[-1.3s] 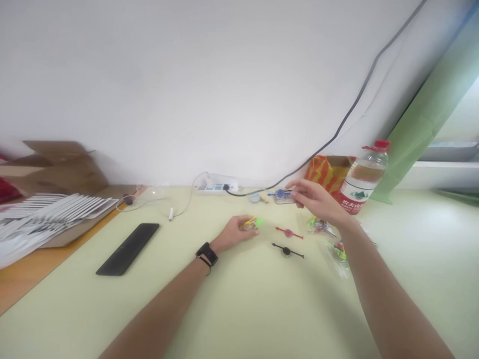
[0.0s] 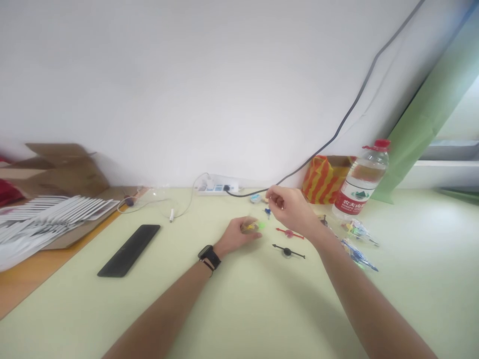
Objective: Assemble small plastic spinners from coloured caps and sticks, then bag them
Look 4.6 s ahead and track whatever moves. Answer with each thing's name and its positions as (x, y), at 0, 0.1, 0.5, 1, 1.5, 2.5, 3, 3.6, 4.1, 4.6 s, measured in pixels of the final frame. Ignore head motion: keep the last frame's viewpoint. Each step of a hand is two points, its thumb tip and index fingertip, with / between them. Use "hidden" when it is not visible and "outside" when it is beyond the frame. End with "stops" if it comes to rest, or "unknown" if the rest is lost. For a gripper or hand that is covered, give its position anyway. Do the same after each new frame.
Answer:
blue plastic spinner: (268, 210) (265, 213) (267, 216) (266, 223) (262, 221) (263, 227) (266, 211) (262, 225) (263, 221) (263, 221)
right hand: (272, 204)/(267, 203) (273, 205)/(266, 205) (272, 207)/(265, 212) (274, 212)/(267, 218) (267, 210)/(268, 224) (264, 222)/(266, 225) (269, 199)/(268, 205) (266, 219)/(266, 222) (267, 214)/(264, 216) (266, 213)/(267, 219)

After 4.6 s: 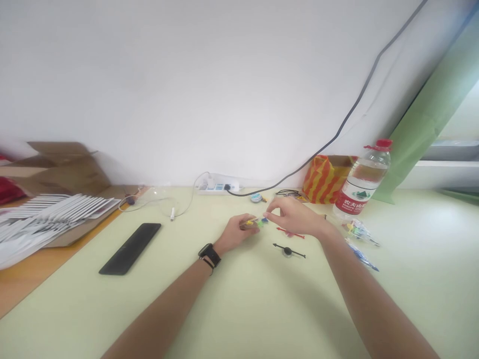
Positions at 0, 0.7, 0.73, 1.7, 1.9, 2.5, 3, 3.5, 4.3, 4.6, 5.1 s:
clear plastic bag of coloured spinners: (255, 224) (254, 227) (254, 227) (254, 222) (255, 224) (250, 216) (256, 221) stops
blue plastic spinner: (264, 220) (257, 225) (256, 225) (253, 220) (253, 222) (247, 213) (254, 219) (257, 221) stops
red plastic spinner: (290, 233) (290, 233) (290, 233) (290, 233) (289, 230) (271, 215) (278, 206) (286, 185) (260, 193) (253, 202) (251, 207)
left hand: (261, 230)/(257, 227) (262, 233)/(259, 225) (262, 233)/(260, 225) (259, 228)/(256, 214) (260, 231)/(255, 213) (253, 219)/(249, 206) (258, 223)/(255, 212) (261, 235)/(260, 215) (262, 235)/(262, 217) stops
right hand: (267, 213)/(268, 218) (255, 218)/(267, 225) (255, 219)/(265, 225) (289, 232)/(289, 229) (288, 232)/(289, 229) (261, 220)/(265, 223) (274, 209)/(273, 212) (280, 185)/(277, 192) (261, 191)/(256, 195) (260, 203)/(256, 207) (257, 209)/(257, 213)

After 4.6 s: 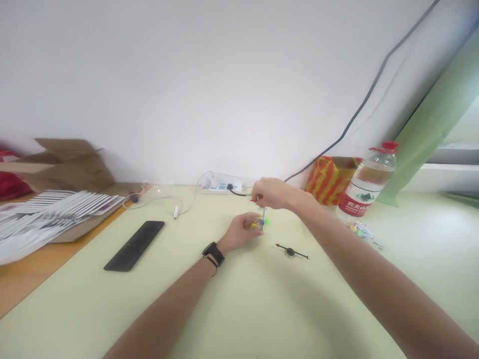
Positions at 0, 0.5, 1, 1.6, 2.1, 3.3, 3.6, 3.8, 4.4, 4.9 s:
red plastic spinner: (258, 201) (257, 207) (258, 213) (259, 220) hidden hidden hidden hidden hidden hidden
black plastic spinner: (290, 251) (290, 251) (290, 251) (290, 251) (290, 251) (253, 214) (254, 208) (258, 200) (251, 216) (251, 218)
right hand: (263, 203)/(259, 207) (260, 209)/(261, 213) (251, 225)/(258, 226) (261, 207)/(265, 209) (308, 258)/(306, 256) (259, 202)/(255, 204) (262, 196)/(258, 197) (267, 189)/(266, 190) (259, 207)/(255, 206) (255, 192)/(255, 197)

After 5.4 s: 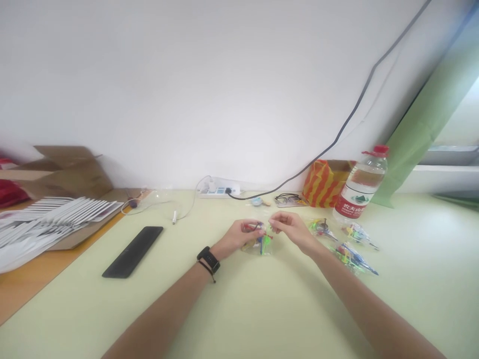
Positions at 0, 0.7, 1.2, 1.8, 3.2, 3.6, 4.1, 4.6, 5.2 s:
clear plastic bag of coloured spinners: (260, 239) (257, 275) (259, 273) (256, 274) (258, 272) (257, 267) stops
left hand: (265, 234)/(266, 228) (251, 244)/(253, 244) (245, 240)/(250, 242) (254, 245)/(254, 249) (249, 246)/(250, 244) (242, 241)/(249, 241) (248, 244)/(248, 236) (251, 245)/(250, 238) (245, 241)/(247, 239)
right hand: (268, 223)/(270, 225) (271, 247)/(268, 248) (274, 242)/(268, 244) (268, 244)/(265, 241) (267, 246)/(266, 244) (272, 244)/(268, 240) (269, 241)/(267, 238) (266, 241)/(266, 243) (270, 243)/(266, 237)

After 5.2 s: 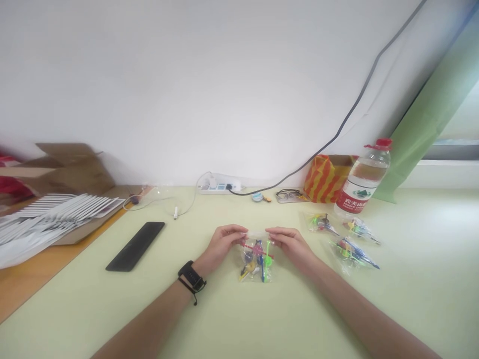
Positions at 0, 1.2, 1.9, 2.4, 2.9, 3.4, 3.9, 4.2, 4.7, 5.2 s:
clear plastic bag of coloured spinners: (257, 258) (258, 258) (257, 258) (254, 260) (257, 264) (259, 273) (262, 276) (263, 274) (261, 271) (273, 251)
left hand: (246, 235)/(248, 233) (248, 238)/(250, 237) (249, 240)/(251, 235) (248, 239)/(249, 242) (256, 244)/(259, 246) (258, 250)/(257, 257) (261, 253)/(259, 259) (257, 250)/(253, 256) (261, 252)/(261, 257) (245, 235)/(242, 240)
right hand: (270, 237)/(266, 232) (272, 237)/(268, 236) (270, 239)/(267, 236) (274, 243)/(267, 244) (266, 245)/(265, 250) (269, 252)/(273, 259) (270, 256)/(274, 261) (275, 253)/(281, 260) (272, 252)/(277, 260) (285, 241)/(287, 251)

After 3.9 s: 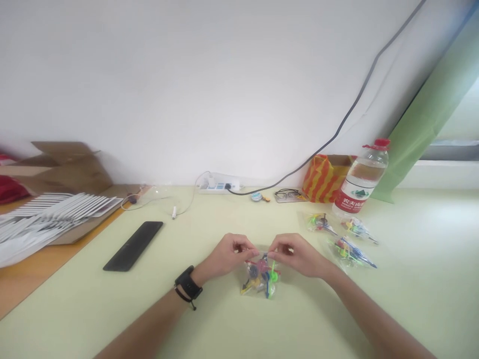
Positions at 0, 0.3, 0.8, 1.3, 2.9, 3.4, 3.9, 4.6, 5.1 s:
clear plastic bag of coloured spinners: (260, 275) (261, 274) (259, 270) (271, 251) (333, 252) stops
left hand: (259, 252)/(257, 259) (255, 249)/(251, 256) (259, 251)/(259, 256) (243, 234)/(240, 240) (255, 232)/(256, 216) (289, 248)/(278, 224) (272, 277)/(282, 279) (264, 258)/(274, 252) (265, 236)/(243, 249)
right hand: (268, 255)/(272, 261) (273, 253)/(279, 259) (270, 252)/(275, 259) (283, 240)/(285, 250) (254, 249)/(252, 220) unknown

